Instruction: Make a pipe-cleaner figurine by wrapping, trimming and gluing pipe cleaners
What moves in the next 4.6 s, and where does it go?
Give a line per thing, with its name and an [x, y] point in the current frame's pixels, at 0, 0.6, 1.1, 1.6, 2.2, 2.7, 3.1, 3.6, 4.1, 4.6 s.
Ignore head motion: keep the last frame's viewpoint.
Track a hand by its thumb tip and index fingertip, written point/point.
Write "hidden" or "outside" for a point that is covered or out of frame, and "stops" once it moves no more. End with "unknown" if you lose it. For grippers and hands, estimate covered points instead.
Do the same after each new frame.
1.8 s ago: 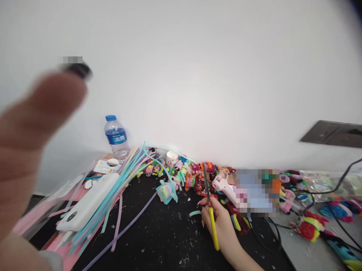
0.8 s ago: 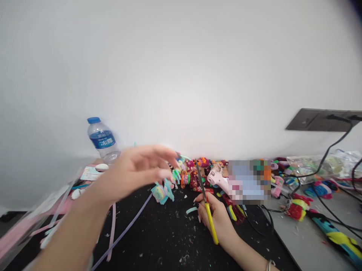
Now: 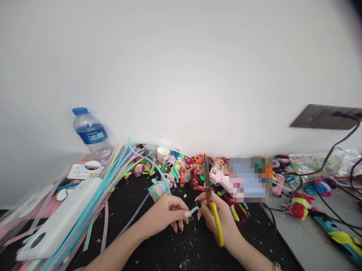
scissors with yellow and red handles: [211, 200] [212, 201] [203, 211] [201, 213] [199, 214] stops
short light-blue pipe cleaner piece: [193, 210] [182, 186] [175, 184] [174, 183] [175, 182] [174, 187] stops
left hand: [193, 215]/[191, 220] [183, 194]/[182, 203] [177, 187]/[175, 198] [176, 187]/[177, 195] [178, 190]/[178, 199] [181, 194]/[182, 203] [181, 194]/[182, 203] [182, 194]/[182, 202] [179, 191]/[179, 202] [176, 190]/[176, 201]
right hand: [199, 202]/[198, 201] [203, 209]/[208, 208] [204, 219]/[204, 213] [202, 223]/[206, 222] [202, 226]/[206, 225] [202, 228]/[204, 226] [202, 228]/[205, 228] [201, 227]/[206, 231] stops

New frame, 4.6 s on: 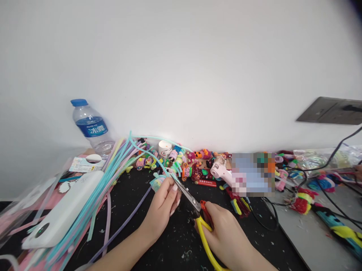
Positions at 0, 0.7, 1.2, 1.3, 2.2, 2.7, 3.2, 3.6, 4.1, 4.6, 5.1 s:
scissors with yellow and red handles: [200, 210] [199, 211] [198, 210] [199, 210] [199, 209] [199, 209] [202, 206] [200, 206] [200, 207] [201, 208] [209, 205]
short light-blue pipe cleaner piece: [175, 181] [174, 184] [174, 182] [174, 182] [178, 186] [178, 186] [180, 185] [180, 188] [181, 190] [181, 189] [180, 183]
left hand: [179, 184]/[179, 195] [181, 188]/[180, 199] [178, 186]/[177, 196] [178, 186]/[178, 196] [183, 188]/[179, 192] [183, 187]/[179, 192] [183, 187]/[180, 192] [184, 188]/[184, 192] [186, 191]/[185, 194] [184, 191]/[183, 193] [180, 185]/[179, 192]
right hand: [201, 219]/[206, 223] [203, 228]/[203, 222] [203, 225]/[203, 223] [202, 226]/[203, 221] [201, 222]/[204, 220] [200, 221]/[204, 220] [205, 221]/[205, 214] [204, 219]/[204, 214] [203, 219]/[204, 216] [202, 219]/[206, 220] [203, 218]/[210, 213]

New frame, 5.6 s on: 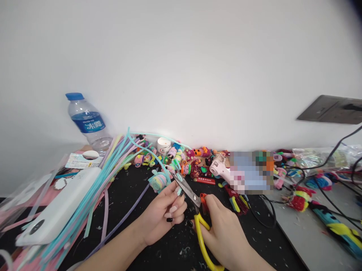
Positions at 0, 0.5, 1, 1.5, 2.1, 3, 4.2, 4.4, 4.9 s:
left hand: [182, 191]/[178, 195] [180, 186]/[178, 191] [183, 189]/[180, 193] [183, 189]/[181, 192] [181, 184]/[182, 189] [179, 184]/[180, 193] stops

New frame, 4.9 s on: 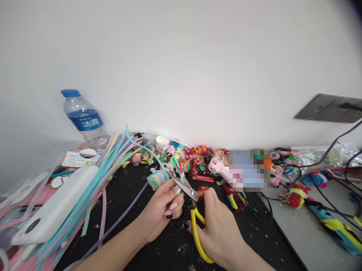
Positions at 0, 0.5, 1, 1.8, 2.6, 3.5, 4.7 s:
scissors with yellow and red handles: [196, 199] [206, 195] [210, 208] [218, 202] [216, 205] [217, 199] [207, 195]
short light-blue pipe cleaner piece: [178, 189] [181, 183] [194, 221] [195, 207] [194, 201] [190, 193] [181, 183]
left hand: [181, 186]/[180, 193] [182, 184]/[180, 192] [197, 213]/[193, 224] [195, 202]/[193, 214] [193, 196]/[192, 205] [187, 191]/[189, 200] [175, 183]/[173, 194]
right hand: [196, 218]/[199, 204] [203, 206]/[206, 202] [197, 203]/[197, 199] [200, 197]/[201, 195] [198, 199]/[198, 197] [202, 196]/[203, 197] [200, 204]/[210, 197]

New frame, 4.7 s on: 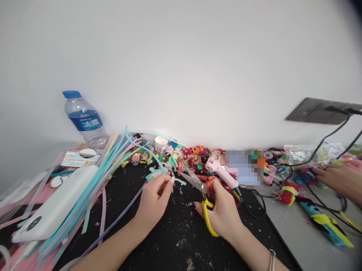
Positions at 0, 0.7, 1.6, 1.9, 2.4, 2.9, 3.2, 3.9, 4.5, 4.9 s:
short light-blue pipe cleaner piece: [179, 181] [173, 175] [173, 173] stops
left hand: [173, 181]/[172, 192] [166, 175]/[167, 182] [167, 173]/[169, 180] [166, 173]/[170, 179] [167, 173]/[172, 179] [170, 174]/[174, 179] [170, 173]/[173, 180] [168, 173]/[173, 176] stops
right hand: [198, 201]/[207, 195] [195, 203]/[208, 202] [198, 198]/[208, 199] [196, 202]/[204, 198] [195, 202]/[205, 200] [194, 202]/[206, 202] [194, 204]/[207, 205] [194, 203]/[208, 207] [200, 201]/[208, 200] [198, 203]/[209, 205]

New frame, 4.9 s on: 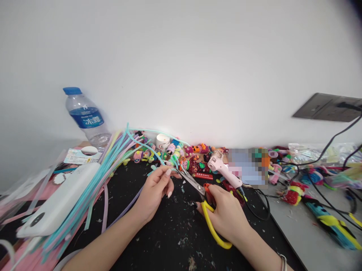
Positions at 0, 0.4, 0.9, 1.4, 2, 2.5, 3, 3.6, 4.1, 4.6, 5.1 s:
scissors with yellow and red handles: [204, 195] [203, 195] [203, 196] [204, 196] [207, 192] [203, 189] [201, 193] [206, 188] [201, 192] stops
left hand: [172, 170]/[174, 174] [172, 169]/[174, 173] [171, 169]/[172, 175] [171, 169]/[173, 173] [171, 173]/[172, 187] [172, 177]/[165, 192] [168, 172]/[166, 185] [170, 173]/[171, 180] [164, 168]/[166, 171] stops
right hand: [200, 202]/[212, 204] [198, 204]/[212, 206] [199, 203]/[213, 206] [199, 203]/[215, 207] [202, 199]/[211, 199] [202, 195]/[207, 189] [199, 201]/[208, 201] [204, 193]/[212, 195] [200, 201]/[207, 197] [199, 204]/[206, 198] [198, 205]/[209, 204]

